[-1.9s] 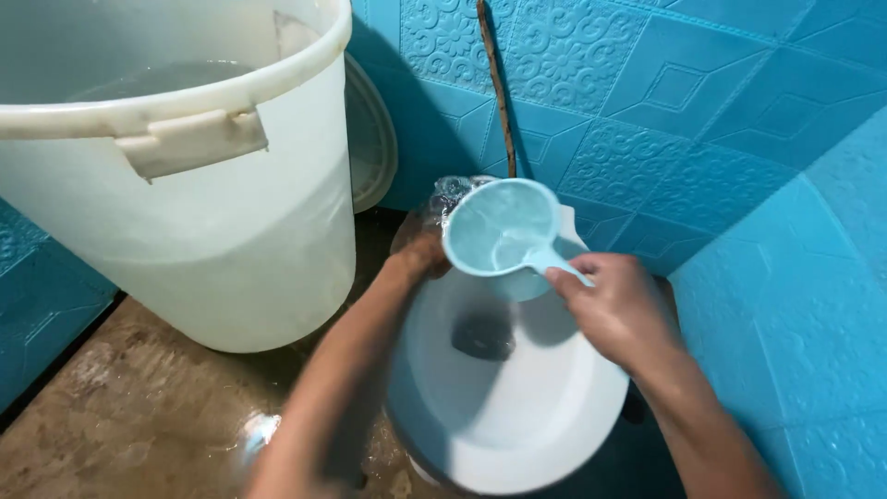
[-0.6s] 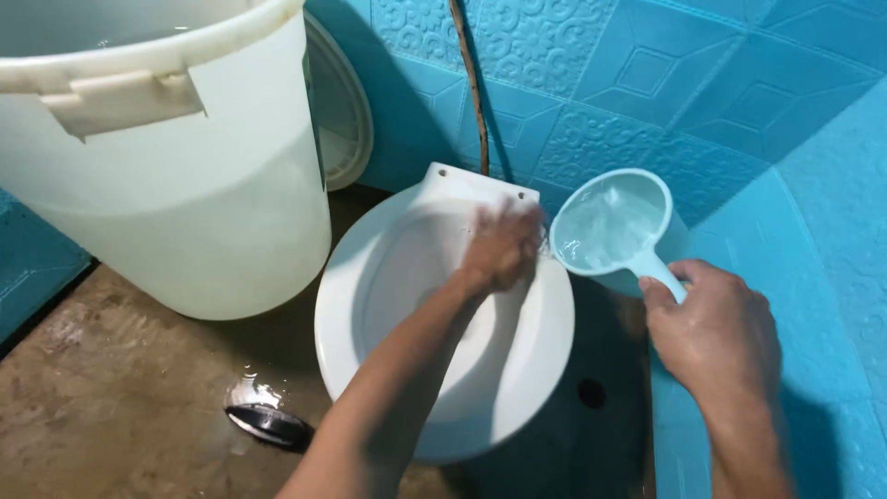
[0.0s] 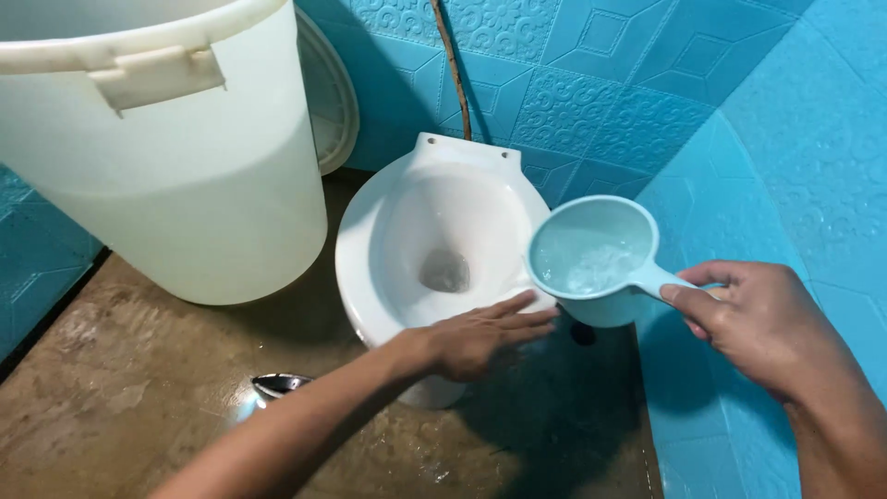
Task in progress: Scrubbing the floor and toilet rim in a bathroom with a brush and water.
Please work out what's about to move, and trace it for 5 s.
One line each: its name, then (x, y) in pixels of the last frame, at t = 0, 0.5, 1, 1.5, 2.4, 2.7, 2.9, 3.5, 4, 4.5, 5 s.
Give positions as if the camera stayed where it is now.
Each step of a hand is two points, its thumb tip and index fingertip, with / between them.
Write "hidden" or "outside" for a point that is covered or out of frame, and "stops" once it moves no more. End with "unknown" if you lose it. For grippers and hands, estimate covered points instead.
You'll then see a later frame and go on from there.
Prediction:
light blue plastic water dipper: (599, 259) (479, 259) (593, 256) (585, 143) outside outside outside (165, 110) (64, 48) outside outside
left hand: (517, 353)/(552, 322) (419, 331)/(411, 333) (531, 342)/(536, 292) (549, 220)/(555, 189) (237, 163)/(237, 109) outside outside outside outside outside outside
right hand: (669, 295)/(686, 292) (522, 309)/(540, 292) (649, 300)/(667, 287) (579, 217)/(600, 197) (358, 127)/(384, 101) outside outside (178, 97)/(198, 97) (75, 22)/(117, 51) outside outside

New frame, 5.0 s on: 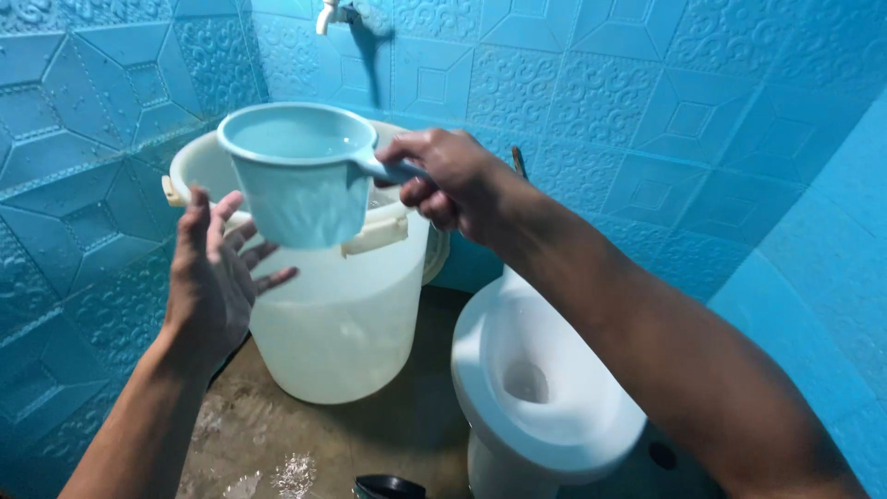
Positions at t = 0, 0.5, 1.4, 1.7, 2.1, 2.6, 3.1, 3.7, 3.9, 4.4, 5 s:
light blue plastic water dipper: (304, 171) (340, 420) outside outside outside outside outside outside stops
black scrub brush with blue bristles: (389, 488) (389, 488) (365, 488) outside (391, 496) (397, 454) (359, 441) (322, 466) (312, 491) (284, 485) (335, 423)
left hand: (194, 205)/(231, 196) (294, 417)/(308, 406) outside outside outside outside outside outside outside stops
right hand: (386, 150)/(387, 181) (407, 403)/(420, 437) outside/(383, 474) outside/(386, 487) outside/(402, 488) (396, 470)/(398, 452) (363, 464)/(363, 450) (325, 493)/(321, 454) outside/(311, 474) outside/(283, 470) (325, 438)/(325, 424)

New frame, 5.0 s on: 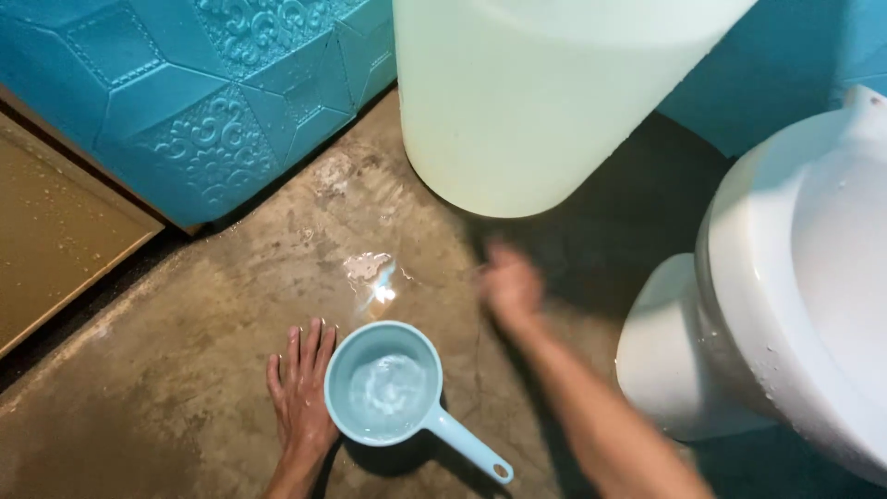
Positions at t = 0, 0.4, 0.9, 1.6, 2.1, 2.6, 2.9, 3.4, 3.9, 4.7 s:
light blue plastic water dipper: (388, 387) (388, 387) (388, 387) (388, 387) (388, 387) (388, 387) (396, 393) (445, 398) outside outside
black scrub brush with blue bristles: (484, 249) (432, 214) (331, 229) (355, 177) (511, 248) (560, 347) (604, 393) (656, 482) outside outside
left hand: (348, 375)/(328, 328) (345, 367)/(324, 322) (333, 347)/(312, 313) (323, 349)/(281, 322) (317, 357)/(287, 326) (348, 408)/(325, 359) (380, 447)/(359, 407) (390, 406)/(375, 375) (575, 448)/(577, 396) outside/(710, 480)
right hand: (481, 263)/(481, 247) (425, 238)/(418, 206) (352, 214)/(346, 208) (358, 199)/(353, 175) (492, 275)/(505, 256) (557, 380)/(564, 353) (598, 425)/(612, 394) outside/(668, 471) outside outside

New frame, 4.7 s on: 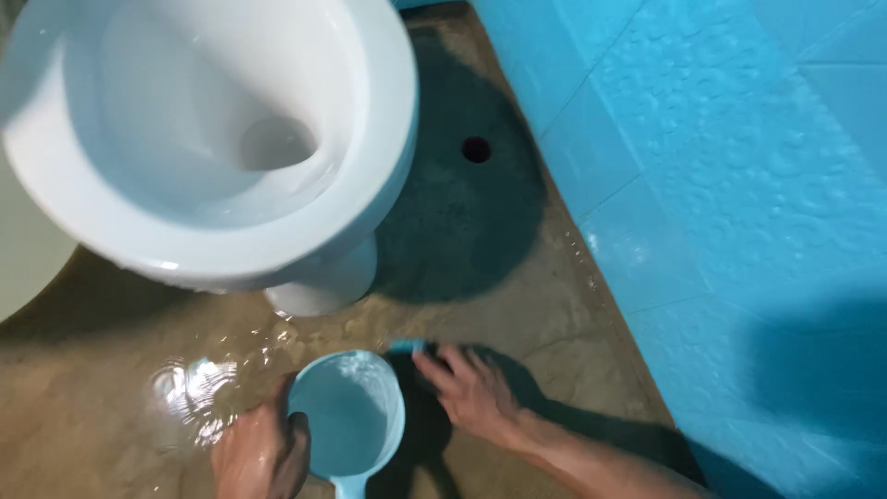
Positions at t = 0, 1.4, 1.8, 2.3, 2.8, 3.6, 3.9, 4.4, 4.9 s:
light blue plastic water dipper: (346, 417) (255, 445) (256, 428) (259, 420) (308, 382) (308, 386) (308, 388) (312, 412) (310, 417)
black scrub brush with blue bristles: (419, 355) (387, 364) (414, 298) (502, 255) (505, 282) (427, 274) (427, 246) (410, 198) (393, 329)
left hand: (297, 417)/(292, 367) (210, 469)/(195, 438) (209, 454)/(184, 411) (336, 473)/(315, 416) (342, 433)/(350, 397) (323, 448)/(339, 415) (328, 453)/(340, 421) (338, 466)/(347, 446) (338, 479)/(349, 452)
right hand: (441, 369)/(427, 340) (415, 363)/(411, 335) (442, 314)/(440, 305) (505, 275)/(513, 254) (500, 304)/(499, 284) (448, 299)/(458, 298) (449, 261)/(451, 253) (440, 202)/(450, 178) (415, 352)/(415, 340)

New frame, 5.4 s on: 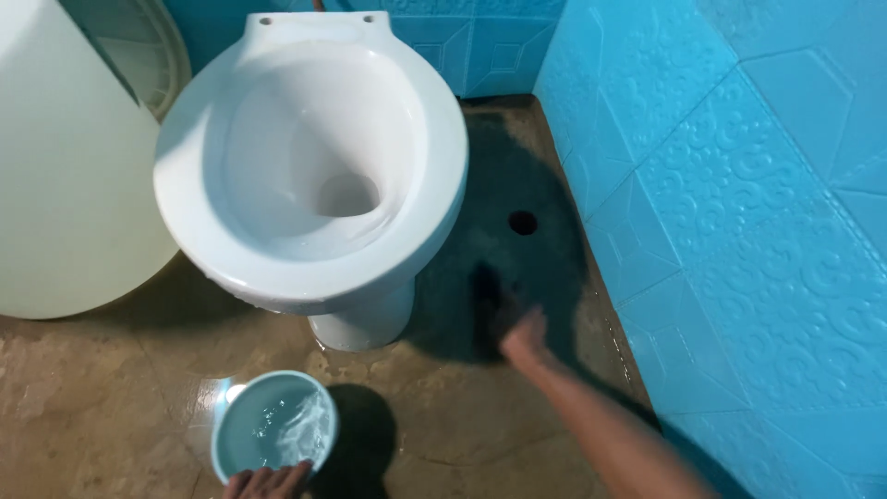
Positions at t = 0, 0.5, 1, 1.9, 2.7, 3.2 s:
light blue plastic water dipper: (274, 428) (163, 439) outside outside outside hidden
black scrub brush with blue bristles: (486, 294) (373, 384) (100, 470) outside outside hidden
left hand: (297, 487)/(307, 458) outside/(208, 466) outside outside unknown
right hand: (492, 321)/(496, 313) (404, 415)/(393, 366) (171, 478)/(143, 429) outside unknown

